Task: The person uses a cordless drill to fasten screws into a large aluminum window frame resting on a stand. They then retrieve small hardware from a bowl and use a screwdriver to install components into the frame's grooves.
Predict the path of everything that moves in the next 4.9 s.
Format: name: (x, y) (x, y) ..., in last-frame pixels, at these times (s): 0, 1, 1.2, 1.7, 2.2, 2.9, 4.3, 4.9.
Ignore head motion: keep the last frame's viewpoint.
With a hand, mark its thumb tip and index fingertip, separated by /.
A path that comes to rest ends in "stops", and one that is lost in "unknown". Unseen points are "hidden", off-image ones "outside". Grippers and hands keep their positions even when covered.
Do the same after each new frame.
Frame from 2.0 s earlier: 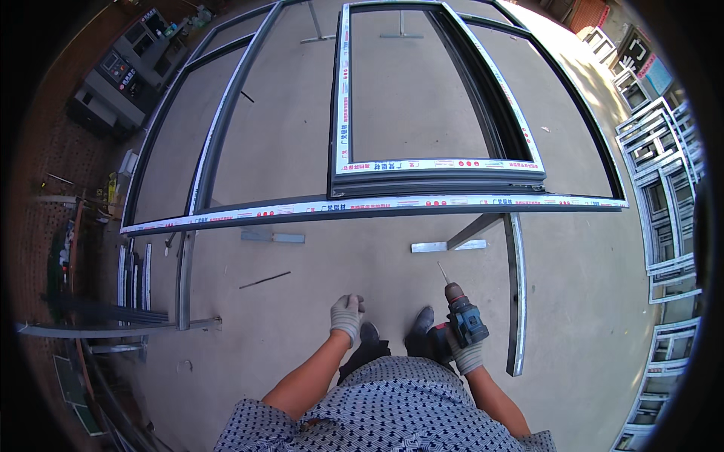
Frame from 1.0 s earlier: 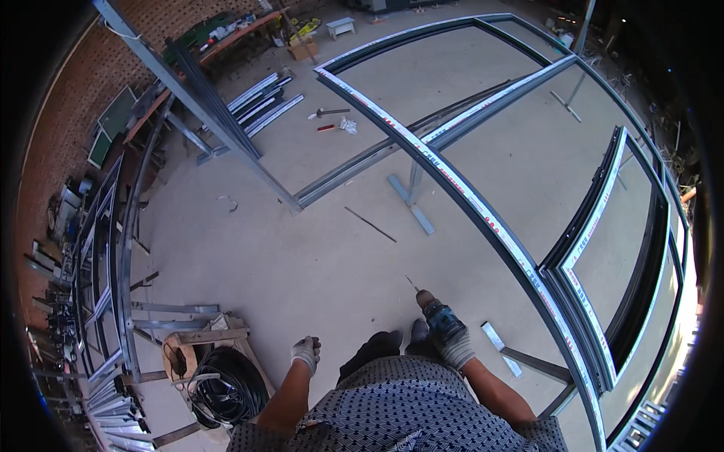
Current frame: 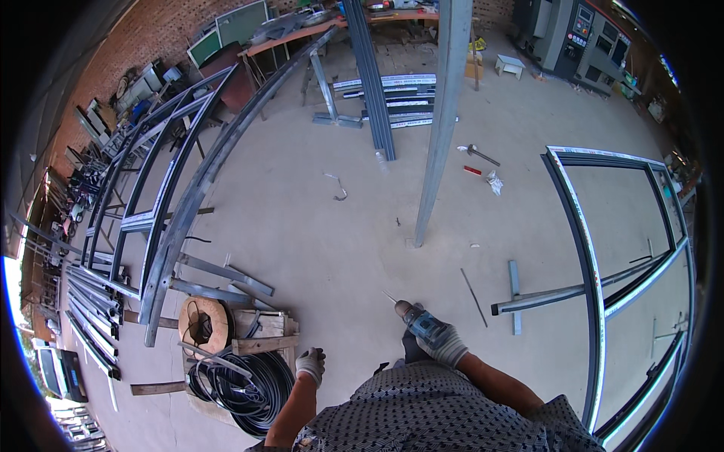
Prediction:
cordless drill: (422, 324) (407, 166) (424, 161) (456, 168) (480, 147) (513, 125) (596, 123) (611, 128)
left hand: (312, 346)/(320, 349) (288, 180)/(292, 185) (300, 136)/(302, 141) (329, 146)/(332, 150) (408, 91)/(409, 94) (466, 72)/(467, 75) (559, 71)/(559, 73) (595, 80)/(595, 82)
right hand: (420, 335)/(417, 328) (402, 173)/(401, 172) (418, 169)/(418, 162) (449, 167)/(453, 164) (473, 146)/(480, 144) (506, 121)/(509, 122) (591, 119)/(591, 121) (607, 122)/(608, 127)

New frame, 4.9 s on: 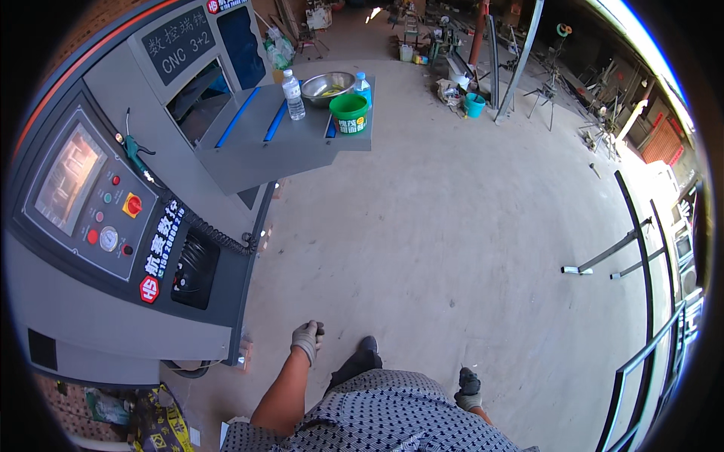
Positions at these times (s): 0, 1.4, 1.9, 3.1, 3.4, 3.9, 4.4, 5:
cordless drill: (468, 383) (453, 89) (367, 48) (365, 60) (365, 57) stops
black and yellow screwdriver: hidden (323, 103) (323, 103) hidden hidden hidden hidden (325, 88)
left hand: (314, 320)/(321, 325) (356, 109)/(351, 114) (340, 97)/(337, 102) (321, 105)/(314, 107) (320, 91)/(317, 96) (336, 96)/(333, 99) (343, 104)/(338, 105) (333, 91)/(328, 98)
right hand: (456, 392)/(459, 382) (447, 96)/(445, 88) (361, 57)/(358, 55) (359, 73)/(356, 71) (359, 70)/(355, 68) stops

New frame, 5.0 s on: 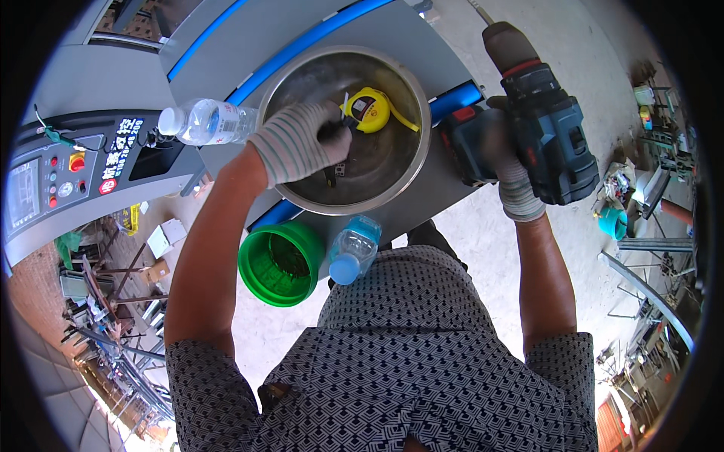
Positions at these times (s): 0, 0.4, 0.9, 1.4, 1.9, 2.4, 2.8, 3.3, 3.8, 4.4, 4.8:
yellow tape measure: (368, 110) (368, 110) (368, 110) (368, 110) (368, 110) (368, 110) (368, 110) (368, 110) (365, 113) (369, 108) (313, 77)
black and yellow screwdriver: (345, 111) (317, 128) (301, 110) (308, 115) (318, 132) stops
small black hardware piece: (329, 130) (311, 101) (282, 86) (287, 96) (299, 113) (301, 107) (272, 116) (262, 150) (272, 134) (282, 119) (288, 110)
left hand: (347, 138)/(335, 135) (312, 101)/(312, 111) (276, 86)/(288, 93) (278, 95)/(293, 98) (288, 110)/(305, 109) (294, 106)/(312, 93) (259, 115)/(287, 96) (249, 140)/(274, 128) (352, 127)/(336, 107) (367, 134)/(341, 97) (333, 109)/(306, 80)
right hand: (484, 131)/(487, 114) (489, 130)/(491, 112) (488, 136)/(497, 104) (495, 127)/(497, 106) (497, 124)/(498, 103) (500, 124)/(498, 106) (502, 128)/(502, 111) (500, 127)/(497, 106) (500, 130)/(502, 110) (496, 126)/(494, 108) (493, 126)/(492, 108)

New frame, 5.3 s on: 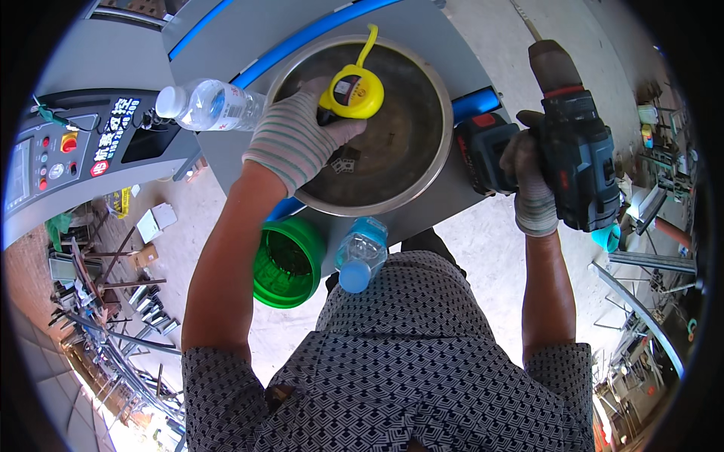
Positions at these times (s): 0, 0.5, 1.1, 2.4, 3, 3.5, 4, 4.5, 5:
small black hardware piece: (326, 115) (300, 122) (263, 205) (212, 235) (212, 250) (214, 253) (210, 255) (209, 272) (264, 324)
left hand: (360, 125)/(327, 80) (344, 115)/(335, 104) (233, 171)/(281, 165) (187, 225)/(215, 190) (190, 245)/(212, 213) (191, 247)/(212, 217) (186, 249)/(209, 223) (185, 269)/(201, 243) (245, 325)/(248, 302)
right hand: (517, 137)/(517, 115) (513, 137)/(517, 114) (533, 134)/(531, 113) (403, 165)/(408, 147) (415, 130)/(416, 126) (397, 139)/(413, 127) (343, 172)/(349, 153) (266, 270)/(259, 259) (322, 118)/(325, 97)

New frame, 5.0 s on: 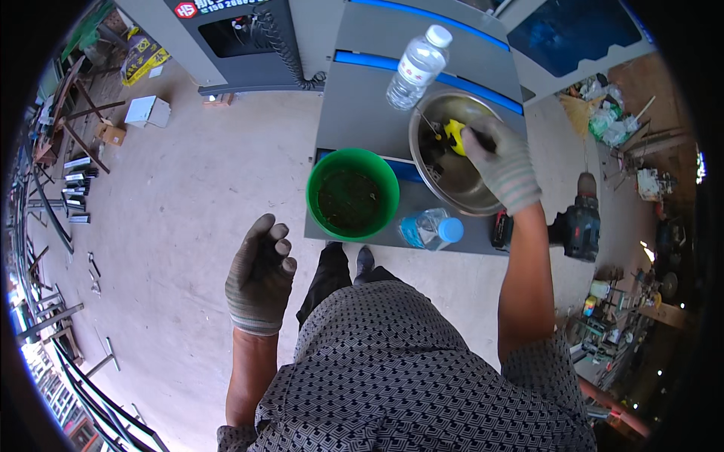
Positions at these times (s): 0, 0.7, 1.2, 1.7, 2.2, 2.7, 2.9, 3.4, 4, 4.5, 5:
black and yellow screwdriver: (437, 136) hidden hidden (165, 343) (128, 357) (108, 364) (103, 366) (78, 362) (63, 339) (49, 327) (34, 314)
small black hardware piece: (267, 251) (281, 321) (230, 332) hidden hidden hidden hidden hidden hidden hidden (38, 320)
left hand: (245, 238)/(269, 218) (258, 330)/(266, 283) (216, 331)/(219, 301) (161, 358)/(163, 343) (141, 362)/(137, 349) (111, 369)/(112, 360) (108, 378)/(108, 371) (82, 368)/(82, 361) (66, 344)/(68, 340) (51, 332)/(53, 326) (40, 327)/(41, 322)
right hand: (466, 134)/(470, 126) (459, 118)/(466, 106) (544, 201)/(513, 167) (167, 343)/(178, 342) (141, 347)/(146, 341) (110, 359)/(114, 354) (100, 363)/(106, 363) (74, 360)/(79, 365) (65, 342)/(66, 342) (52, 333)/(51, 330) (37, 320)/(36, 318)

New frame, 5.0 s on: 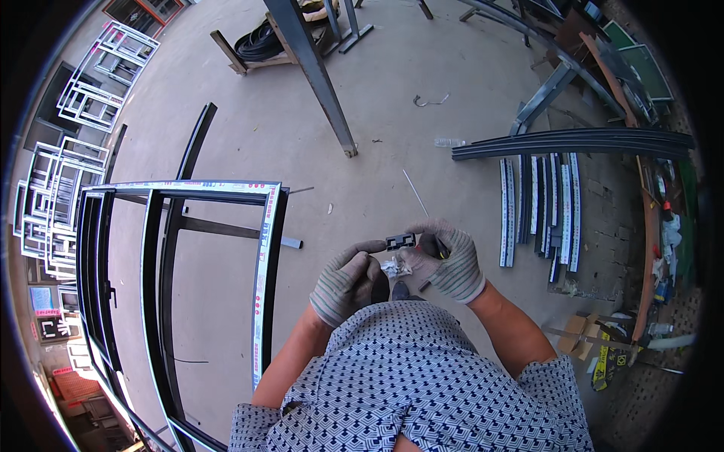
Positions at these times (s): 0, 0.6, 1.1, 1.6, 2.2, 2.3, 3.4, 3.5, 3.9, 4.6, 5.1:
black and yellow screwdriver: (431, 224) (420, 66) (392, 15) outside (264, 7) (261, 10) (156, 76) (148, 79) (130, 94) (113, 118) (98, 137)
small black hardware piece: (399, 241) (400, 72) (384, 21) outside (266, 11) (262, 13) (156, 84) (145, 90) (131, 107) (111, 123) (95, 143)
left hand: (366, 254)/(383, 248) (390, 67)/(396, 75) (381, 23)/(380, 25) outside (265, 9)/(265, 14) (262, 12)/(262, 17) (154, 83)/(159, 85) (144, 88)/(149, 89) (129, 108)/(132, 106) (110, 124)/(113, 120) (93, 144)/(96, 140)
right hand: (405, 252)/(410, 232) (402, 77)/(407, 71) (388, 19)/(387, 19) outside (268, 8)/(266, 10) (264, 11)/(262, 13) (157, 76)/(157, 78) (148, 81)/(148, 82) (132, 96)/(129, 97) (116, 115)/(114, 117) (99, 137)/(98, 139)

